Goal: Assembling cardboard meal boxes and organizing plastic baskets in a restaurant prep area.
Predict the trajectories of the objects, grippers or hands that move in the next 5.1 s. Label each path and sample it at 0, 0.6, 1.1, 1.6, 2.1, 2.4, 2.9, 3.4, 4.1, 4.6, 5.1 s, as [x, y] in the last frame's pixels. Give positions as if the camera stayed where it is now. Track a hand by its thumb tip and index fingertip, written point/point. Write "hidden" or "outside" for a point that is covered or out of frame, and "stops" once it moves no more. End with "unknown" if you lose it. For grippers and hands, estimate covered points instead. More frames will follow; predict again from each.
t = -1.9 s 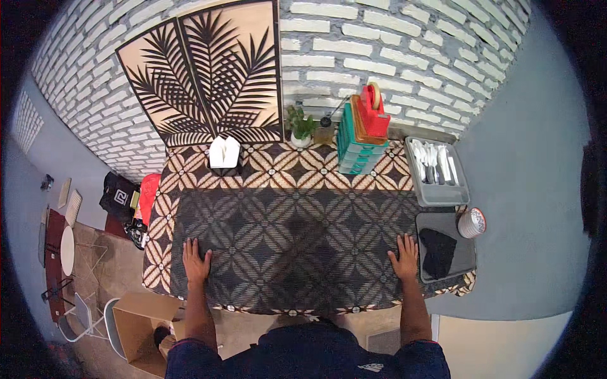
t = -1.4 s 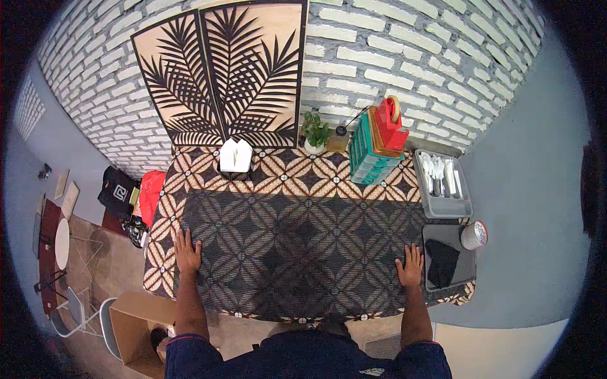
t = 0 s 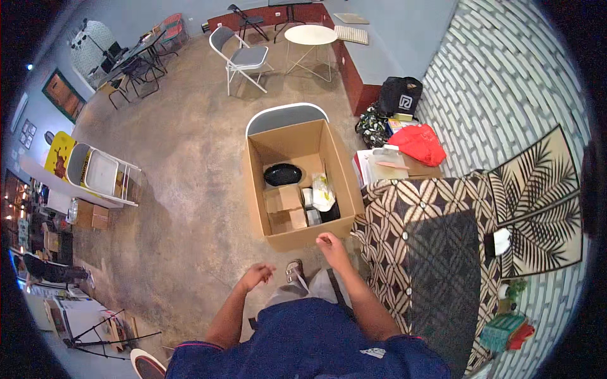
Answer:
stack of open cardboard meal boxes: [285, 209] [282, 214] [288, 211] [314, 184] [430, 257] [462, 291] stops
brown cardboard meal box: hidden hidden hidden hidden hidden hidden hidden [471, 294] [440, 344] [432, 344] [429, 347]
left hand: [267, 270]/[271, 272] [275, 227]/[261, 226] [279, 225]/[272, 218] [286, 183]/[287, 176] [409, 235]/[415, 229] [453, 268]/[456, 267] [450, 272]/[463, 265] [471, 270]/[472, 267] [434, 332]/[444, 322] [431, 329]/[439, 326] [436, 325]/[437, 327]
right hand: [319, 241]/[321, 238] [292, 222]/[304, 209] [304, 212]/[305, 209] [333, 198]/[333, 196] [431, 278]/[433, 275] [463, 310]/[462, 306] [461, 310]/[468, 313] [478, 315]/[476, 316] [440, 362]/[440, 358] [434, 357]/[431, 355] [439, 362]/[436, 354]

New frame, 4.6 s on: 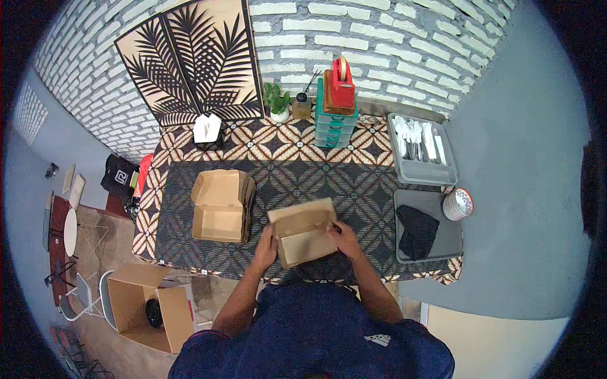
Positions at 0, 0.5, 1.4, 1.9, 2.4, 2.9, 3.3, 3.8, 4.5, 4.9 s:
brown cardboard meal box: [304, 232] [304, 239] [310, 230] [314, 226] [317, 227] [321, 222] [319, 222] [321, 222] [317, 222] [313, 220]
left hand: [276, 238]/[277, 226] [271, 232]/[277, 228] [276, 223]/[279, 223] [293, 210]/[295, 208] [295, 212]/[297, 207] [310, 246]/[308, 238] [312, 244]/[314, 230] [314, 243]/[316, 228] [311, 240]/[314, 233] [309, 237]/[312, 232]
right hand: [329, 227]/[331, 226] [339, 222]/[328, 224] [328, 240]/[337, 231] [305, 236]/[319, 210] [306, 234]/[321, 208] [323, 217]/[328, 208] [328, 213]/[318, 213] [330, 212]/[318, 215] [328, 212]/[314, 215] [325, 211]/[312, 214]

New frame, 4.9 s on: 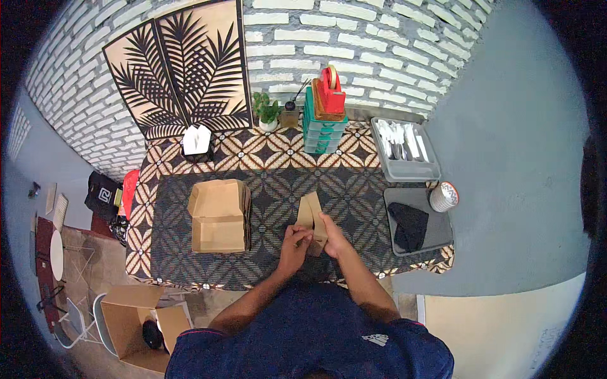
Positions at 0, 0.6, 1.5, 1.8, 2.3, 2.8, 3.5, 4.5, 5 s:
brown cardboard meal box: [312, 223] [309, 222] [309, 221] [305, 217] [302, 218] [302, 218] [296, 219] [295, 220] [297, 214]
left hand: [310, 239]/[312, 234] [305, 235]/[308, 232] [307, 230]/[307, 225] [308, 230]/[307, 225] [305, 230]/[305, 225] [307, 231]/[307, 223] [309, 227]/[308, 215] [310, 223]/[307, 215] [297, 208]/[290, 195]
right hand: [323, 213]/[309, 218] [320, 213]/[307, 217] [314, 236]/[313, 219] [316, 234]/[315, 221] [316, 233]/[315, 219] [322, 231]/[320, 221] [315, 231]/[317, 212] [317, 224]/[318, 207] [303, 238]/[314, 204]

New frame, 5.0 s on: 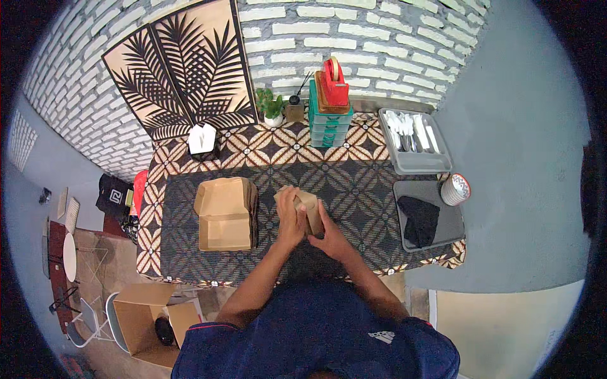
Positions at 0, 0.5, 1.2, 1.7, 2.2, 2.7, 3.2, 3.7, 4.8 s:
brown cardboard meal box: [303, 210] [303, 198] [324, 220] [361, 225] [374, 170] [375, 147] [369, 128] [372, 127] [376, 126]
left hand: [302, 205]/[295, 191] [279, 194]/[290, 185] [325, 240]/[325, 231] [346, 240]/[344, 209] [347, 179]/[334, 165] [367, 156]/[357, 143] [361, 136]/[354, 122] [368, 135]/[357, 120] [356, 137]/[342, 124]
right hand: [309, 234]/[320, 200] [302, 235]/[304, 209] [331, 253]/[335, 227] [371, 250]/[371, 228] [366, 194]/[382, 177] [371, 168]/[377, 153] [370, 147]/[370, 131] [373, 146]/[373, 132] [374, 147]/[377, 132]

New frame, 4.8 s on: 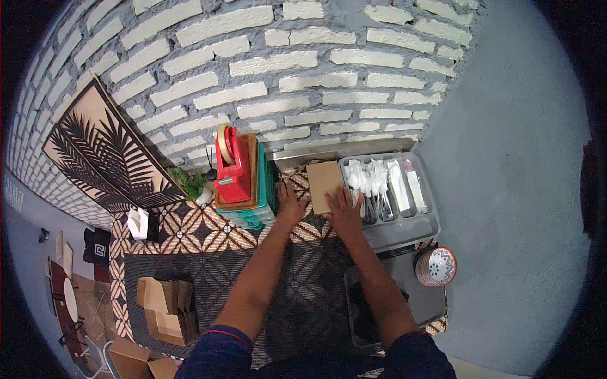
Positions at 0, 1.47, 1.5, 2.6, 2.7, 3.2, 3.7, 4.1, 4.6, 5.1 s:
brown cardboard meal box: hidden hidden hidden [161, 308] [160, 309] [167, 330] [247, 326] [249, 329] [250, 334] [252, 342]
left hand: [305, 199]/[287, 182] [261, 334]/[260, 328] [251, 334]/[251, 328] [149, 318]/[147, 313] [147, 318]/[145, 314] [155, 343]/[144, 329] [225, 330]/[225, 318] [222, 333]/[223, 322] [229, 336]/[227, 324] [222, 345]/[223, 331]
right hand: [325, 214]/[329, 194] [299, 317]/[298, 303] [301, 316]/[301, 302] [183, 321]/[190, 319] [182, 322]/[189, 318] [202, 347]/[200, 333] [278, 331]/[277, 319] [279, 329]/[279, 322] [282, 321]/[278, 314] [281, 330]/[274, 318]

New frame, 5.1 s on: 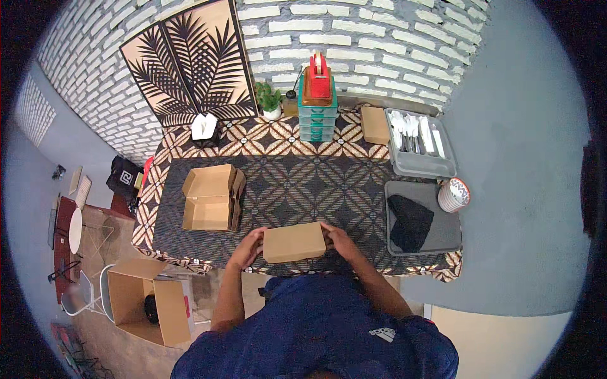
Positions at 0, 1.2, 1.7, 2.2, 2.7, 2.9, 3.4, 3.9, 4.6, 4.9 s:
brown cardboard meal box: [294, 243] [302, 222] [301, 222] [302, 220] [309, 222] [311, 219] [313, 218] [316, 214] [317, 210] [315, 209]
left hand: [264, 241]/[268, 229] [272, 219]/[274, 222] [270, 219]/[271, 220] [273, 215]/[276, 222] [287, 219]/[286, 213] [289, 218]/[284, 205] [294, 210]/[290, 207] [324, 243]/[321, 221] [321, 236]/[320, 217] [322, 235]/[317, 214]
right hand: [325, 233]/[321, 220] [323, 228]/[336, 218] [321, 228]/[335, 218] [322, 228]/[338, 211] [315, 225]/[313, 208] [316, 219]/[316, 202] [316, 222]/[316, 205] [323, 219]/[320, 212] [329, 227]/[332, 207] [324, 227]/[332, 207]

